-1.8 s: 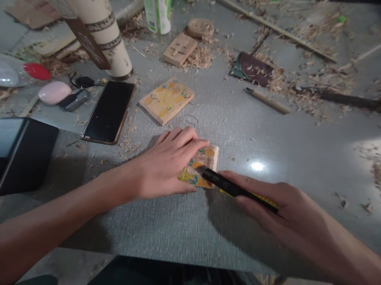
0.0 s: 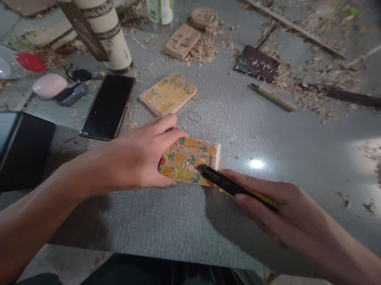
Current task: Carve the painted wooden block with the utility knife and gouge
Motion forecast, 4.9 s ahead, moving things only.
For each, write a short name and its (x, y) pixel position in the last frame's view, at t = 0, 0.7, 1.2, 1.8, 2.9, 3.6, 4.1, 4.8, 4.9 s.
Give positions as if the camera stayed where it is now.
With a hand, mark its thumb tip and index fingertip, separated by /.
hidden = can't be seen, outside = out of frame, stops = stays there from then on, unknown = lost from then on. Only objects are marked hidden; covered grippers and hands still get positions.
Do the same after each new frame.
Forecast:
yellow and black utility knife: (238, 189) (254, 146) (239, 156) (248, 152) (224, 189) (232, 188) (232, 187) (225, 187) (225, 187)
left hand: (176, 177)/(186, 151) (196, 165)/(200, 136) (182, 162)/(203, 140) (189, 167)/(202, 139) (166, 177)/(179, 141) (167, 175)/(175, 145) (167, 174)/(177, 140) stops
right hand: (234, 194)/(215, 172) (256, 156)/(243, 132) (240, 167)/(229, 144) (251, 160)/(238, 139) (256, 209)/(224, 177) (232, 194)/(211, 165) (241, 192)/(215, 168) (242, 195)/(217, 171) (243, 195)/(216, 173)

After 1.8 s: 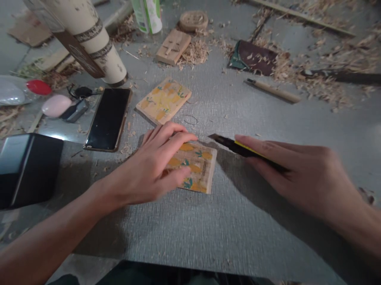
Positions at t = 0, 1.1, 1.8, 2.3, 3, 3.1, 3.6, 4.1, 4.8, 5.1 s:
yellow and black utility knife: (248, 152) (226, 192) (233, 191) (233, 191) (226, 190) (226, 190) (223, 190) (229, 188) (232, 197) (234, 184)
left hand: (188, 172)/(199, 142) (166, 182)/(177, 146) (168, 181)/(173, 151) (167, 180)/(174, 146) (167, 181)/(174, 147) (167, 181)/(174, 147) (169, 181)/(174, 151) (167, 180)/(173, 149) (168, 175)/(171, 150) (168, 180)/(173, 147)
right hand: (253, 159)/(236, 139) (263, 212)/(223, 180) (233, 197)/(209, 169) (243, 195)/(214, 171) (245, 198)/(216, 175) (246, 198)/(215, 176) (256, 209)/(211, 175) (230, 197)/(204, 170) (236, 203)/(209, 174) (233, 194)/(219, 171)

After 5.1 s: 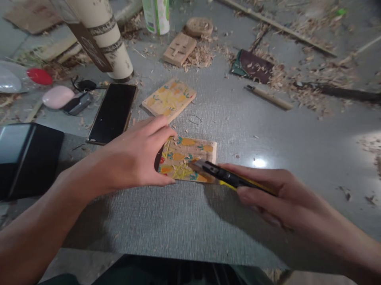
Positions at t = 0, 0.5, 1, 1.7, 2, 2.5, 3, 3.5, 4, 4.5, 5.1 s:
painted wooden block: (188, 159) (194, 154) (193, 153) (198, 152) (199, 152) (197, 151) (196, 151) (193, 149) (193, 150) (188, 151) (188, 151)
yellow and black utility knife: (235, 180) (267, 131) (266, 129) (265, 132) (265, 132) (263, 131) (263, 131) (259, 134) (258, 134) (257, 141) (233, 182)
left hand: (172, 176)/(178, 144) (179, 170)/(188, 128) (178, 169)/(189, 124) (181, 167)/(191, 133) (182, 167)/(189, 133) (181, 168)/(187, 131) (179, 165)/(189, 125) (176, 167)/(189, 126) (181, 169)/(195, 132) (182, 173)/(190, 132) (193, 170)/(190, 131)
right hand: (235, 189)/(220, 168) (257, 136)/(262, 113) (258, 137)/(257, 115) (260, 138)/(257, 114) (257, 138)/(256, 113) (258, 139)/(257, 115) (257, 138)/(255, 115) (255, 142)/(253, 117) (253, 142)/(251, 117) (256, 150)/(255, 118) (256, 201)/(226, 167)

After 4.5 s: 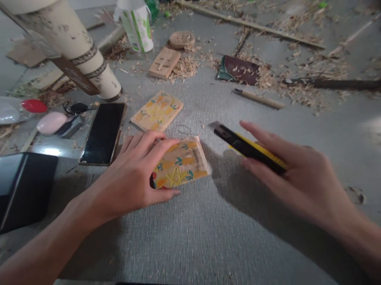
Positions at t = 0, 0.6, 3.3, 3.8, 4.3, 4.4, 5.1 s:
yellow and black utility knife: (247, 148) (224, 195) hidden hidden (225, 150) (224, 149) (228, 152)
left hand: (175, 187)/(178, 144) (185, 183)/(179, 143) (185, 180)/(177, 145) (183, 181)/(180, 146) (180, 177)/(180, 145) (180, 177)/(180, 145) (179, 183)/(183, 146)
right hand: (248, 158)/(242, 124) (251, 216)/(215, 181) unknown

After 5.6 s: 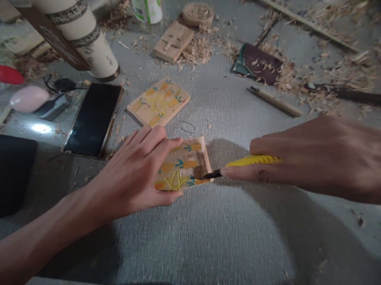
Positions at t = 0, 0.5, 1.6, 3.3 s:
yellow and black utility knife: (239, 164) (249, 172) (253, 178) (242, 184)
left hand: (176, 184)/(183, 146) (174, 183)/(181, 145) (176, 183)/(179, 144) (185, 184)/(177, 143)
right hand: (276, 169)/(226, 173) (285, 183)/(236, 171) (283, 185)/(242, 178) (260, 201)/(227, 184)

